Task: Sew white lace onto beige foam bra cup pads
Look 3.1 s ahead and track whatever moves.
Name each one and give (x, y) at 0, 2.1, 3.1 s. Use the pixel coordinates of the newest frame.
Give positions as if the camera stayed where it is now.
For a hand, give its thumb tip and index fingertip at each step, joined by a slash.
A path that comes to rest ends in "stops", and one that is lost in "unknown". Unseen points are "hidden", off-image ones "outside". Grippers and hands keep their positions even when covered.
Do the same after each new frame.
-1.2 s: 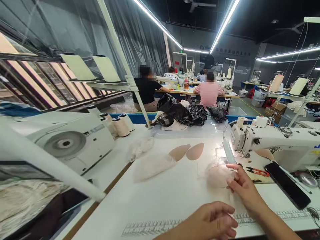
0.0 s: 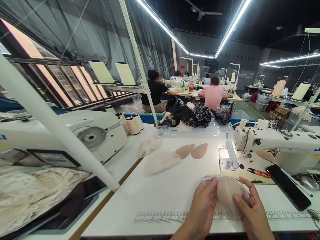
beige foam cup pad with white lace: (228, 195) (233, 186) (230, 179)
left hand: (220, 176)/(221, 180) (213, 183)/(224, 187) (214, 174)/(221, 176)
right hand: (236, 193)/(240, 178) (242, 172)/(233, 174) (244, 173)/(237, 174)

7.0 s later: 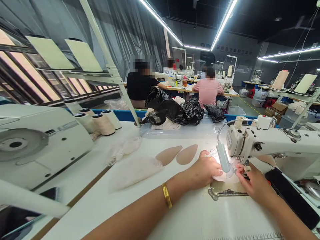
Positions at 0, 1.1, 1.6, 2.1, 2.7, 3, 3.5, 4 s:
beige foam cup pad with white lace: (222, 170) (215, 161) (215, 155) stops
white lace piece: (135, 171) (135, 171) (124, 186) (128, 198) outside outside outside outside
beige teardrop foam cup pad: (169, 155) (169, 155) (169, 155) (169, 155) (169, 155) (169, 155) (171, 157) (187, 214)
left hand: (210, 173)/(215, 179) (218, 172)/(216, 178) (172, 175)/(175, 169) (141, 183)/(138, 188) unknown
right hand: (240, 172)/(236, 171) (234, 178)/(228, 179) (235, 181)/(231, 177) (213, 204)/(207, 191) (197, 217)/(202, 218) (200, 201)/(206, 210) (202, 197)/(206, 206) (205, 200)/(204, 206)

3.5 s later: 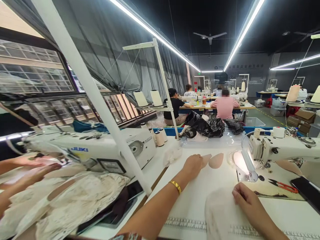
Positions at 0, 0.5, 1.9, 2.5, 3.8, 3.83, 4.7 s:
white lace piece: (222, 212) (222, 217) (239, 186) (240, 186) (241, 182) (241, 182) (244, 181)
beige teardrop foam cup pad: (204, 161) (223, 200) (242, 184) (243, 185) (243, 185) (243, 185) (244, 182)
left hand: (206, 164)/(202, 164) (213, 199)/(213, 197) (237, 187)/(234, 192) (240, 183)/(238, 189) (244, 186)/(244, 189) (244, 186)/(245, 189) (244, 183)/(244, 186)
right hand: (232, 190)/(236, 199) (236, 188)/(234, 197) (256, 183)/(247, 187) (254, 188)/(245, 188) (256, 188)/(249, 191) (256, 188)/(250, 192) (255, 184)/(249, 187)

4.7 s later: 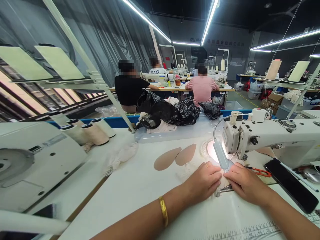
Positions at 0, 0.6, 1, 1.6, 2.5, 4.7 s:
white lace piece: (218, 181) (213, 169) (199, 160) (201, 190) (208, 218) (226, 205)
beige teardrop foam cup pad: (220, 177) (216, 167) (206, 159) (204, 188) (212, 218) (225, 186)
left hand: (219, 180)/(219, 183) (224, 172)/(223, 174) (220, 170)/(217, 173) (215, 234)/(225, 223) (195, 207)/(200, 194) (212, 195)/(221, 205)
right hand: (231, 178)/(225, 182) (234, 174)/(230, 178) (233, 173)/(228, 177) (216, 190)/(216, 170) (226, 226)/(230, 191) (239, 175)/(229, 177)

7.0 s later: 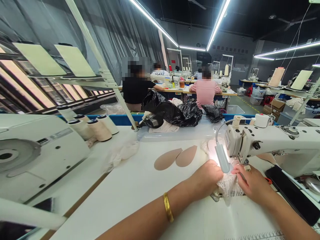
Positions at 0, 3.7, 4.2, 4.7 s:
white lace piece: (227, 181) (225, 176) (225, 173) (219, 166)
beige teardrop foam cup pad: (225, 177) (224, 174) (223, 172) (218, 164)
right hand: (240, 174)/(234, 173) (239, 169)/(235, 167) (235, 186)/(236, 194) (234, 181)/(229, 184)

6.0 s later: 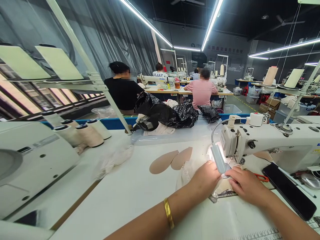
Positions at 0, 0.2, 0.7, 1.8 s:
white lace piece: (195, 170) (193, 171) (204, 170) hidden
left hand: (219, 174)/(220, 180) (219, 174)/(219, 181) (209, 189)/(211, 192) (86, 139)/(106, 136)
right hand: (233, 179)/(227, 181) (232, 179)/(227, 181) (228, 185)/(221, 183) unknown

